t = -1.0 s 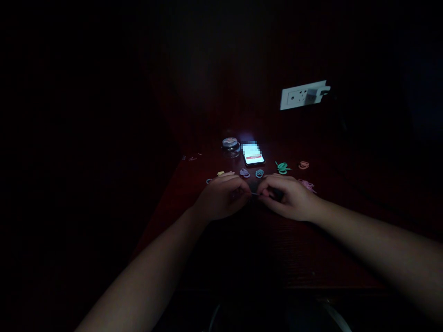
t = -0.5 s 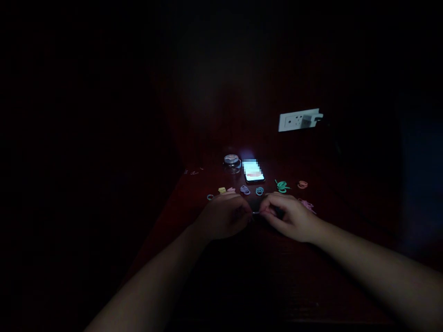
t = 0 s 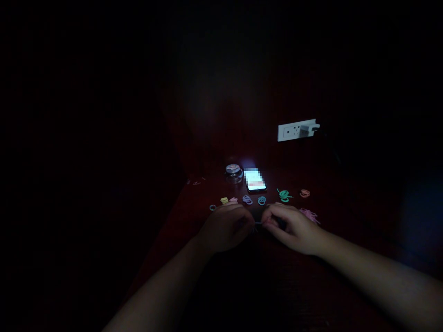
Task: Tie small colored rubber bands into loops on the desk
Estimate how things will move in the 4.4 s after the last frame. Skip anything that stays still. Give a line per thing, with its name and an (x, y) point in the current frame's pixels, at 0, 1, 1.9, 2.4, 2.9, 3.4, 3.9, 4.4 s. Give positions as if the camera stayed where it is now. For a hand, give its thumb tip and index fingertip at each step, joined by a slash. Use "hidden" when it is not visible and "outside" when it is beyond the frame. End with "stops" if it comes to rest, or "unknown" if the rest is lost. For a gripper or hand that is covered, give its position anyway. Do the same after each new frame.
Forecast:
light purple rubber band: (258, 223) (258, 222) (251, 223) (250, 219) (247, 220) (246, 220) hidden hidden
left hand: (251, 223)/(252, 225) (254, 224)/(252, 226) (242, 215)/(242, 216) (234, 222)/(240, 219) (239, 221)/(242, 220) (238, 219)/(240, 218) (209, 198)/(210, 194) (202, 197)/(199, 192)
right hand: (266, 224)/(266, 227) (266, 224)/(268, 228) (261, 224)/(263, 227) (259, 223)/(261, 226) (254, 223)/(254, 226) (254, 224)/(254, 227) (256, 219)/(256, 224) (259, 220)/(252, 223)

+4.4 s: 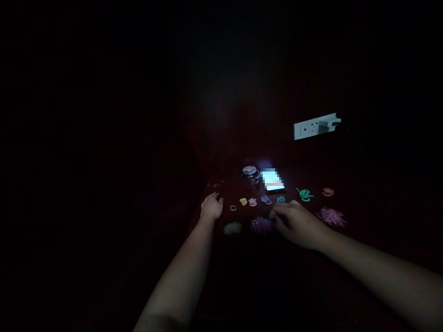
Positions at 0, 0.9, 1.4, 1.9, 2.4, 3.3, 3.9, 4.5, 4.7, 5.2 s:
pale pink rubber band: hidden hidden (222, 199) (229, 199) (226, 200) (272, 213) stops
left hand: (222, 197)/(219, 194) (221, 189)/(220, 187) (220, 199)/(220, 197) (230, 203)/(225, 200) (228, 203)/(225, 199) (271, 216)/(272, 214) (266, 214)/(266, 209) (268, 217)/(268, 215) stops

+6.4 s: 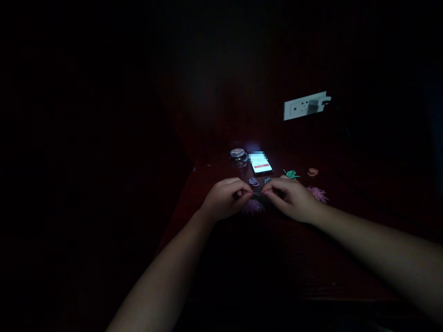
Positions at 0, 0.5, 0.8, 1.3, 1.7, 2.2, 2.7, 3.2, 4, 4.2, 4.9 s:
left hand: (252, 196)/(251, 196) (253, 196)/(254, 197) (253, 197)/(254, 194) (252, 197)/(252, 196) (220, 175)/(222, 175) (210, 183)/(216, 182) (211, 188)/(220, 186) (213, 187)/(217, 186) (210, 180)/(210, 183) stops

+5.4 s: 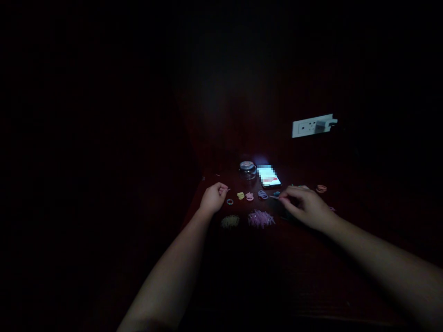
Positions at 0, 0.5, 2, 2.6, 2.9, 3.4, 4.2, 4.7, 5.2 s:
pale pink rubber band: (275, 197) (322, 204) hidden hidden hidden hidden hidden hidden hidden
orange-pink rubber band: (228, 189) (231, 190) (271, 204) (274, 204) (273, 206) (276, 208) stops
left hand: (227, 190)/(228, 190) (231, 191)/(231, 191) (268, 209)/(269, 200) (270, 208)/(270, 207) (271, 207)/(270, 207) (273, 211)/(273, 209) (272, 211)/(271, 210) stops
right hand: (283, 200)/(284, 205) (333, 205)/(330, 205) (278, 206)/(278, 211) (278, 207)/(278, 211) stops

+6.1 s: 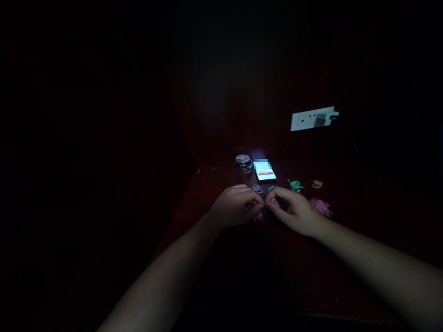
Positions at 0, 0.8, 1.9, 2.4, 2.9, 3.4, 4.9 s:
left hand: (262, 207)/(261, 206) (261, 207)/(260, 206) (260, 207)/(259, 207) (262, 208)/(260, 208) (262, 208)/(260, 209) (257, 206)/(256, 207) (244, 205)/(245, 207)

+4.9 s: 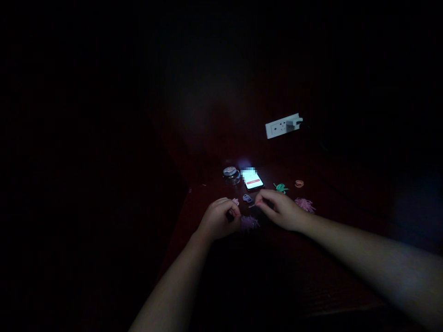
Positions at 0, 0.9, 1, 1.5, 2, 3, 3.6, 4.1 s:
orange-pink rubber band: (253, 206) (255, 207) (256, 207) (287, 165) (298, 192) hidden hidden hidden
left hand: (236, 216)/(237, 218) (233, 211)/(233, 214) (233, 212)/(233, 214) (220, 208)/(219, 209) (208, 206)/(206, 205) (207, 201)/(209, 196) (210, 190)/(208, 185) (208, 193)/(209, 190)
right hand: (258, 204)/(259, 209) (258, 206)/(260, 209) (257, 206)/(260, 209) (293, 171)/(295, 172) (303, 199)/(303, 200) unknown

